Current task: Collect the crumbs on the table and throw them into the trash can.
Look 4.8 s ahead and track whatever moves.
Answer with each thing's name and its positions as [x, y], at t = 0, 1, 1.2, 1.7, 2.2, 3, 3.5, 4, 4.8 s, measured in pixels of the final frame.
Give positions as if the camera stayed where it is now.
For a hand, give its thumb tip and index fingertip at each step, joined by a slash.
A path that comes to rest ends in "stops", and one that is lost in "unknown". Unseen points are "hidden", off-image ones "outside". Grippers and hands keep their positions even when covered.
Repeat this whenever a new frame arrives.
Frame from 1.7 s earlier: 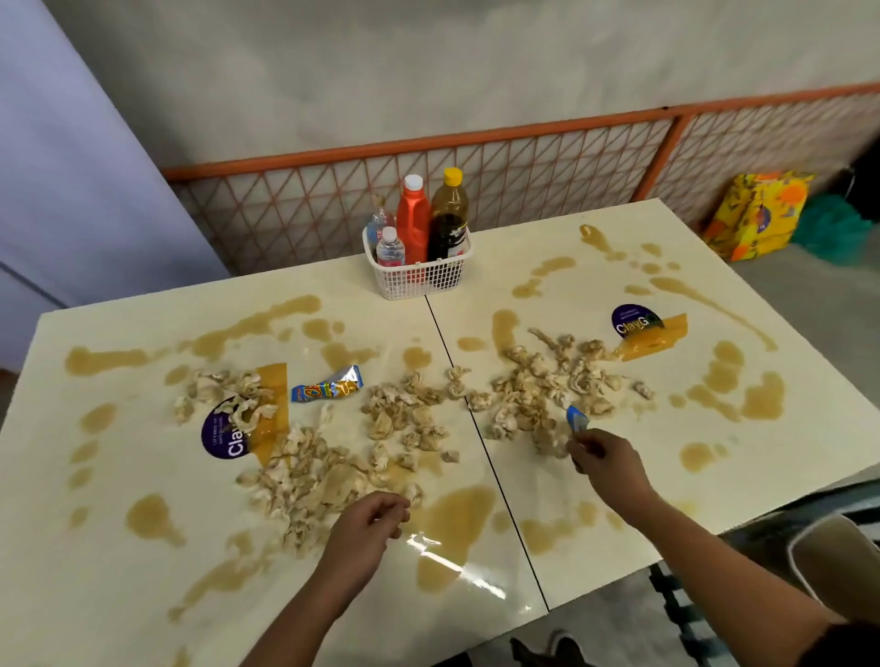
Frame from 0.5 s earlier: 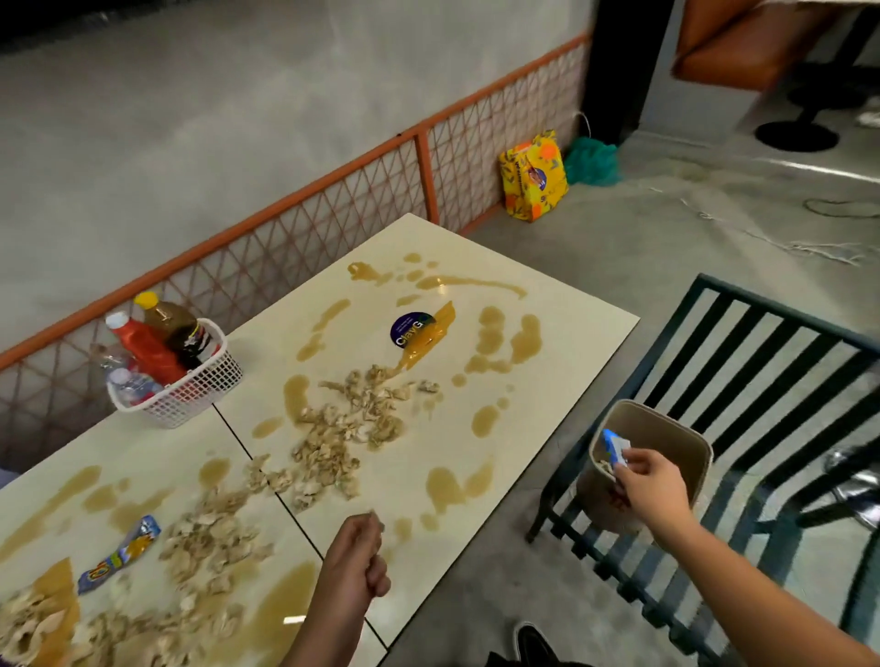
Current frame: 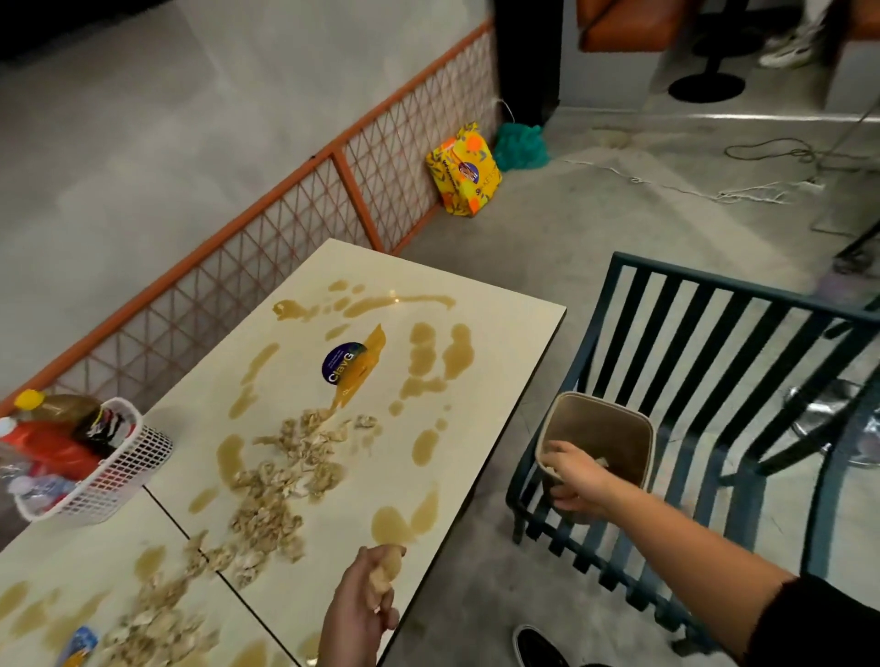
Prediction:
folded beige tissue scrap: [385, 571] [460, 454] [461, 445] [507, 454] hidden hidden hidden hidden hidden
left hand: [373, 541]/[404, 555] [456, 467]/[448, 460] [441, 451]/[431, 447] [446, 473]/[442, 447] [393, 510]/[406, 503] outside outside outside outside
right hand: [542, 457]/[543, 447] [466, 446]/[450, 466] [481, 440]/[467, 453] [522, 447]/[506, 448] [566, 452]/[551, 466] [238, 636]/[243, 641] outside outside outside

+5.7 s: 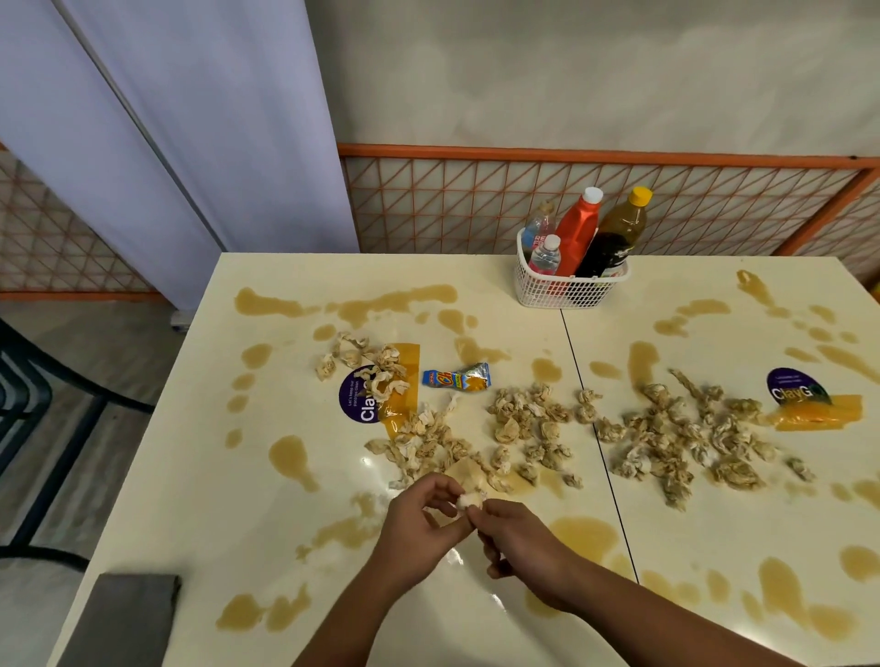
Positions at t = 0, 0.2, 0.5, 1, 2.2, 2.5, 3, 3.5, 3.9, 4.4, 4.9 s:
small crumpled tissue ball: [540, 513] [542, 512] [545, 511] [580, 524] outside outside hidden hidden hidden hidden hidden
small pale tissue wad: [469, 501] hidden hidden hidden hidden hidden hidden outside outside outside outside
twisted white tissue scrap: hidden hidden hidden hidden [805, 611] outside outside outside outside hidden hidden
left hand: [476, 518]/[464, 499] [462, 481]/[461, 474] [396, 409]/[393, 416] [404, 399]/[392, 410] [803, 549]/[823, 576] outside outside outside outside outside outside
right hand: [470, 509]/[487, 535] [502, 506]/[512, 532] [547, 527]/[549, 547] [578, 531]/[586, 558] outside outside outside outside outside outside outside

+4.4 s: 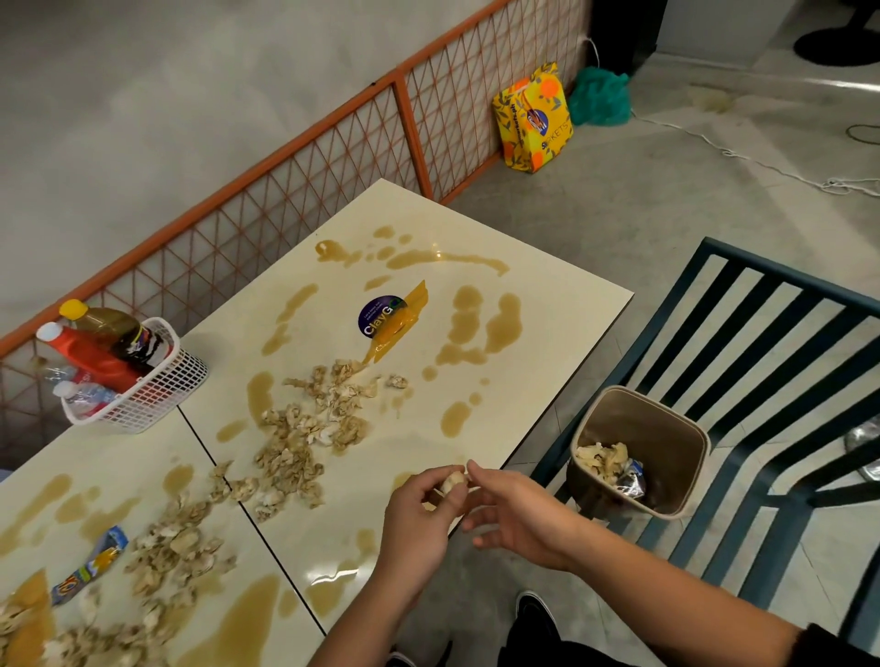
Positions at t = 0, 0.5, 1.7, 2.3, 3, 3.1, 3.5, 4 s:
small pale tissue wad: [452, 481] [496, 476] hidden hidden hidden hidden hidden hidden
left hand: [466, 483]/[466, 468] [454, 498]/[450, 492] [244, 631]/[257, 639] outside outside outside outside outside
right hand: [463, 471]/[456, 499] [497, 465]/[496, 486] [366, 555]/[367, 568] [192, 654]/[209, 637] [194, 616]/[202, 612] [193, 636]/[192, 637] outside/[190, 658] outside

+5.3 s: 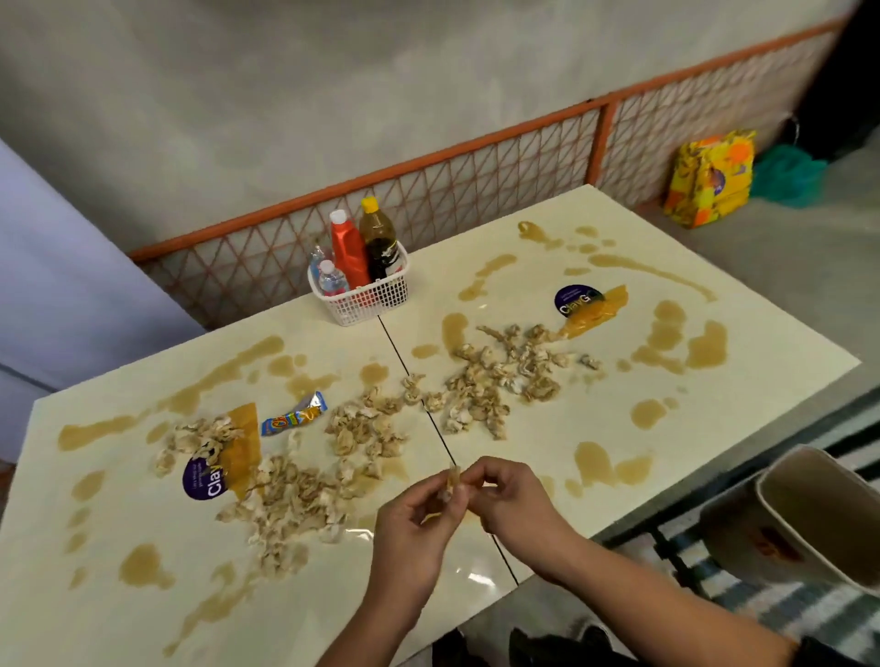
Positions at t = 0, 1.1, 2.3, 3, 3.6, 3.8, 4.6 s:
flat beige tissue scrap: [451, 480] [640, 488] [840, 532] hidden hidden hidden hidden
left hand: [467, 494]/[462, 476] [645, 466]/[659, 505] [641, 518]/[654, 512] [545, 516]/[558, 512] [304, 579]/[310, 570] [268, 597]/[275, 588] [232, 589]/[238, 584]
right hand: [456, 489]/[458, 498] [872, 507]/[836, 511] [872, 550]/[839, 549] [636, 492]/[624, 497] [411, 507]/[408, 513] [384, 495]/[388, 491] [363, 485]/[365, 476]

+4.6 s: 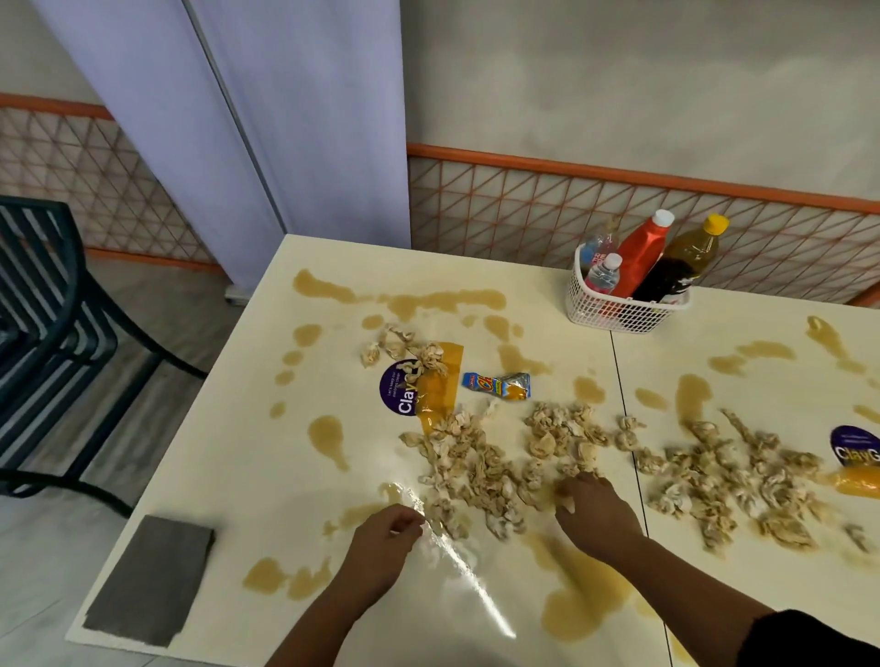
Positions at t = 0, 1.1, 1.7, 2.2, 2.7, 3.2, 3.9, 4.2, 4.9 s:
small crumpled tissue bit: [565, 503] [584, 515] [614, 534] outside outside hidden hidden hidden hidden
crumpled cream tissue piece: [370, 355] hidden [539, 499] hidden hidden hidden outside outside hidden
left hand: [417, 529]/[426, 529] [406, 391]/[408, 385] [559, 510]/[543, 493] [762, 595]/[769, 615] outside outside outside outside outside
right hand: [560, 508]/[557, 496] [585, 494]/[584, 522] [625, 520]/[619, 537] outside outside outside outside outside outside

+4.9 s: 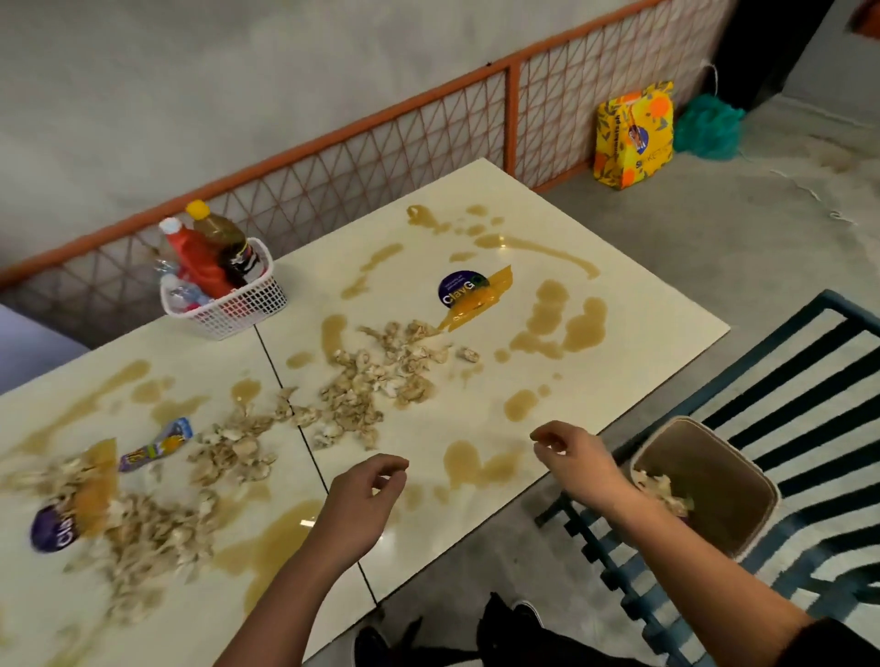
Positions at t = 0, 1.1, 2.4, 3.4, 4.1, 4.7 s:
small tissue crumb: hidden [146, 586] [153, 579] hidden [278, 532] [523, 495]
crumpled beige tissue wad: hidden [90, 625] [105, 618] outside [176, 579] [330, 521]
left hand: [396, 477]/[406, 470] [87, 663]/[106, 639] [94, 631]/[117, 608] outside/[7, 614] [151, 552]/[125, 607] [348, 488]/[347, 504]
right hand: [528, 446]/[519, 441] [161, 601]/[153, 588] [169, 579]/[162, 573] [81, 589]/[100, 600] [287, 533]/[273, 533] [517, 484]/[515, 480]

